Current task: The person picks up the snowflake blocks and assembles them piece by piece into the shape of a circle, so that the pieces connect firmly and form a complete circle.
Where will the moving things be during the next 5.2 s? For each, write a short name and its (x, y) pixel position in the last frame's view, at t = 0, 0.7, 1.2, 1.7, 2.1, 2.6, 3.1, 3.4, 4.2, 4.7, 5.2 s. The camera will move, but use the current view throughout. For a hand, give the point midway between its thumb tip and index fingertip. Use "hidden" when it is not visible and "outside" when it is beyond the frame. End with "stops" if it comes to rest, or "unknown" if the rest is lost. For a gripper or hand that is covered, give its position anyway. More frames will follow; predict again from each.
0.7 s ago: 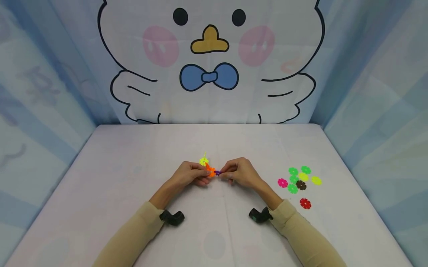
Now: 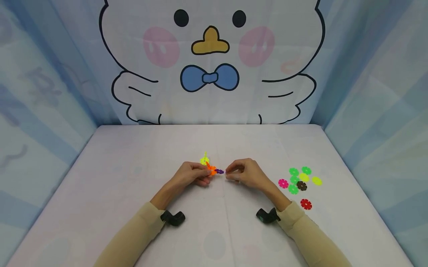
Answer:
pink snowflake block: (283, 183) (283, 184) (283, 185) (282, 183) (270, 180) (254, 177) (241, 175) (236, 175) (227, 176) (225, 177) (225, 178)
right hand: (227, 175) (258, 172) (279, 179) (281, 182) (270, 177) (256, 174) (243, 174) (238, 174) (230, 175) stops

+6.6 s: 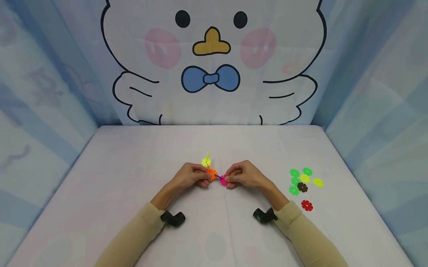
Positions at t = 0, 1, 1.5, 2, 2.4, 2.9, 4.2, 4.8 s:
multicolored snowflake block chain: (211, 173) (211, 165) stops
pink snowflake block: (224, 180) (218, 178) stops
green snowflake block: (294, 173) (294, 173) (294, 173) (294, 173) (294, 173) (294, 173) (294, 172) (271, 173)
right hand: (227, 178) (222, 176) (222, 177) (245, 174) (274, 171) (294, 171) (296, 169) (274, 171)

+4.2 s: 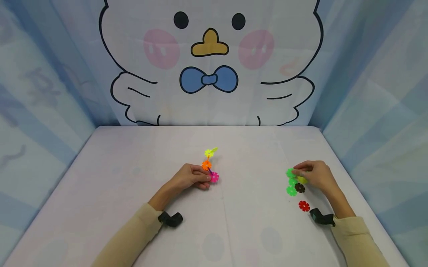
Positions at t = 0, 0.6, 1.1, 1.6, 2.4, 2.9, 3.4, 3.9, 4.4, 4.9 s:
green snowflake block: (291, 173) (268, 174) (249, 175) (228, 177) (221, 179) stops
right hand: (293, 170) (271, 171) (253, 174) (232, 177) (224, 180) (223, 181) (223, 181) (222, 177) (267, 176) (301, 188)

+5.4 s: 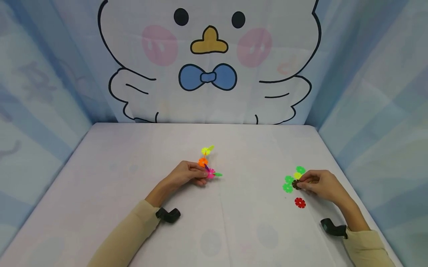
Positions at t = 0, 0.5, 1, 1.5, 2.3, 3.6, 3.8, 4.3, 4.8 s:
pink snowflake block: (211, 174) (211, 174) (212, 175) (211, 175) (210, 176) (205, 164) stops
green snowflake block: (218, 174) (218, 175) (219, 176) (218, 176) (218, 178) (209, 170) stops
brown snowflake block: (296, 184) (264, 179) (231, 178) (224, 179) (223, 179) (213, 174) stops
right hand: (299, 184) (267, 178) (235, 178) (228, 177) (225, 178) (217, 174) (216, 175) (227, 175) (261, 169)

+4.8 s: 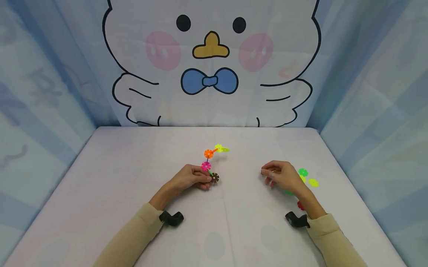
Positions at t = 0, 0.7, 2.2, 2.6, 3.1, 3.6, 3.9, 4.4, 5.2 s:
green snowflake block: (303, 172) (302, 172) (263, 170) (245, 172) (227, 177) (223, 177) stops
right hand: (263, 171) (304, 168) (266, 170) (249, 172) (231, 177) (227, 179) stops

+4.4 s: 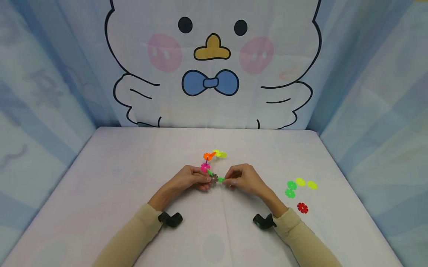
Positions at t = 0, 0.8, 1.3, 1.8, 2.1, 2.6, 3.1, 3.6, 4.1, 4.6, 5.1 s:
right hand: (225, 182) (224, 182) (223, 182) (223, 181) (222, 179) (222, 178) (225, 176) (262, 169) (296, 170) (314, 183) (316, 182)

